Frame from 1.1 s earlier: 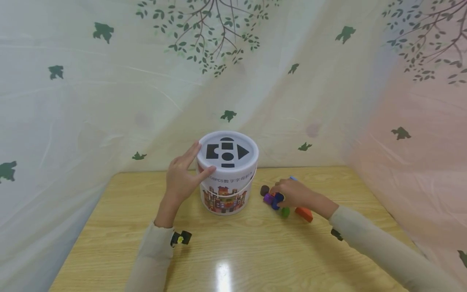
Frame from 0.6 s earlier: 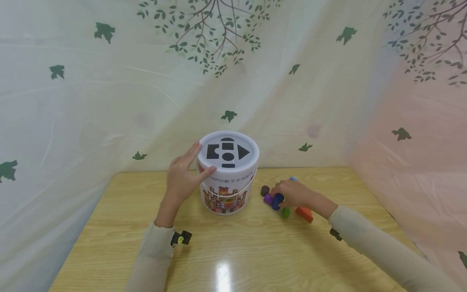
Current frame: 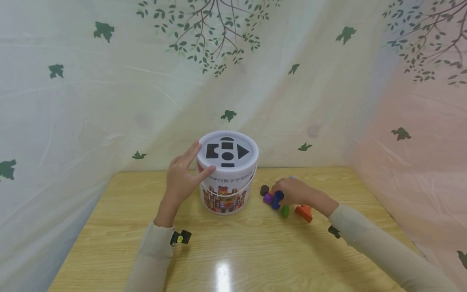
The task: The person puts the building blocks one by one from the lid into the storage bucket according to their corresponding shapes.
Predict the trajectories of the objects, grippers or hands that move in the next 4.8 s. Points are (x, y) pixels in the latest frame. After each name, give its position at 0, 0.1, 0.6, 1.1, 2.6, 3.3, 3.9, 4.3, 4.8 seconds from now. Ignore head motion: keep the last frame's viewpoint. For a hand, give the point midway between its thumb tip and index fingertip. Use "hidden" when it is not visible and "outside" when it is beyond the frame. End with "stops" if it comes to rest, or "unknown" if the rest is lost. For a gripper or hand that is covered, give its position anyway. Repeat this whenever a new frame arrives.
dark blue cylinder block: (277, 200) (277, 199) (277, 196) (273, 190) (273, 153) (254, 142) (242, 144) (237, 146) (233, 148)
right hand: (276, 200) (277, 199) (277, 197) (274, 190) (274, 149) (255, 138) (242, 139) (237, 141) (232, 143)

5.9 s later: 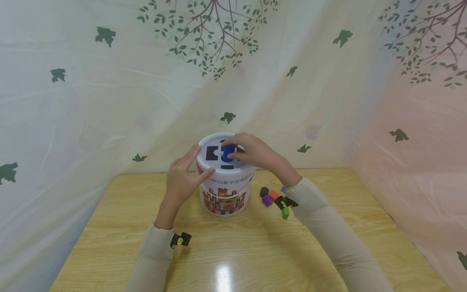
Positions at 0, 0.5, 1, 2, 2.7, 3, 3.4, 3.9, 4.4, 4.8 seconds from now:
right hand: (225, 151) (225, 154) (225, 154) (239, 151) (261, 157) (264, 164) (263, 175) (264, 187) (265, 195) (263, 199)

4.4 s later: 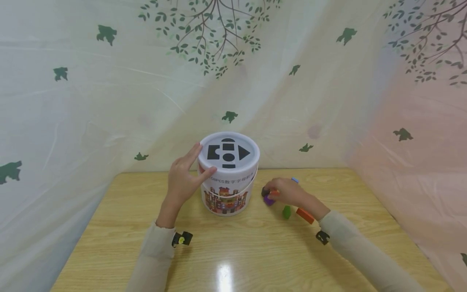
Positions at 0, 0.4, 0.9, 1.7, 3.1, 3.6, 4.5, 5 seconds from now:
purple cylinder block: (269, 200) (269, 200) (267, 201) (266, 202) (273, 180) (274, 166) (263, 148) (251, 145)
right hand: (267, 194) (265, 199) (264, 205) (263, 205) (271, 183) (271, 165) (260, 148) (248, 144)

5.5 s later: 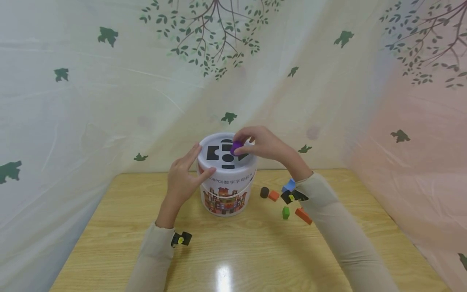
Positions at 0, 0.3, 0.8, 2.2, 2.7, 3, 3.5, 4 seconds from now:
purple cylinder block: (237, 148) (234, 150) (230, 152) (228, 156) hidden hidden hidden hidden
right hand: (235, 148) (231, 150) (227, 152) (225, 157) (225, 157) (225, 157) (229, 156) (249, 152)

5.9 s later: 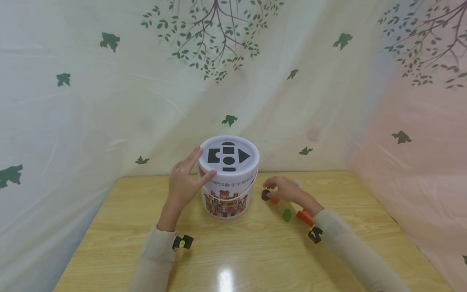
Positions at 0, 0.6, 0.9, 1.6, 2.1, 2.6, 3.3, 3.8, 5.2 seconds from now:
dark brown cylinder block: (266, 195) (266, 195) (265, 194) (263, 196) (262, 200) (265, 197) (270, 179) (271, 166) (245, 149)
right hand: (266, 191) (266, 191) (265, 193) (264, 197) (262, 199) (266, 196) (270, 178) (272, 166) (246, 148)

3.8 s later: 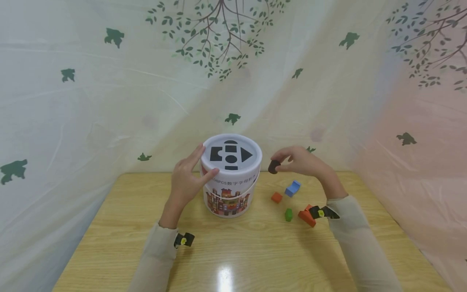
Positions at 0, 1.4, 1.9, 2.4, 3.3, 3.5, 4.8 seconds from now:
dark brown cylinder block: (274, 166) (249, 149) (241, 151) (237, 153) (233, 155) stops
right hand: (274, 165) (249, 147) (241, 149) (237, 152) (233, 154) (232, 154) (230, 157)

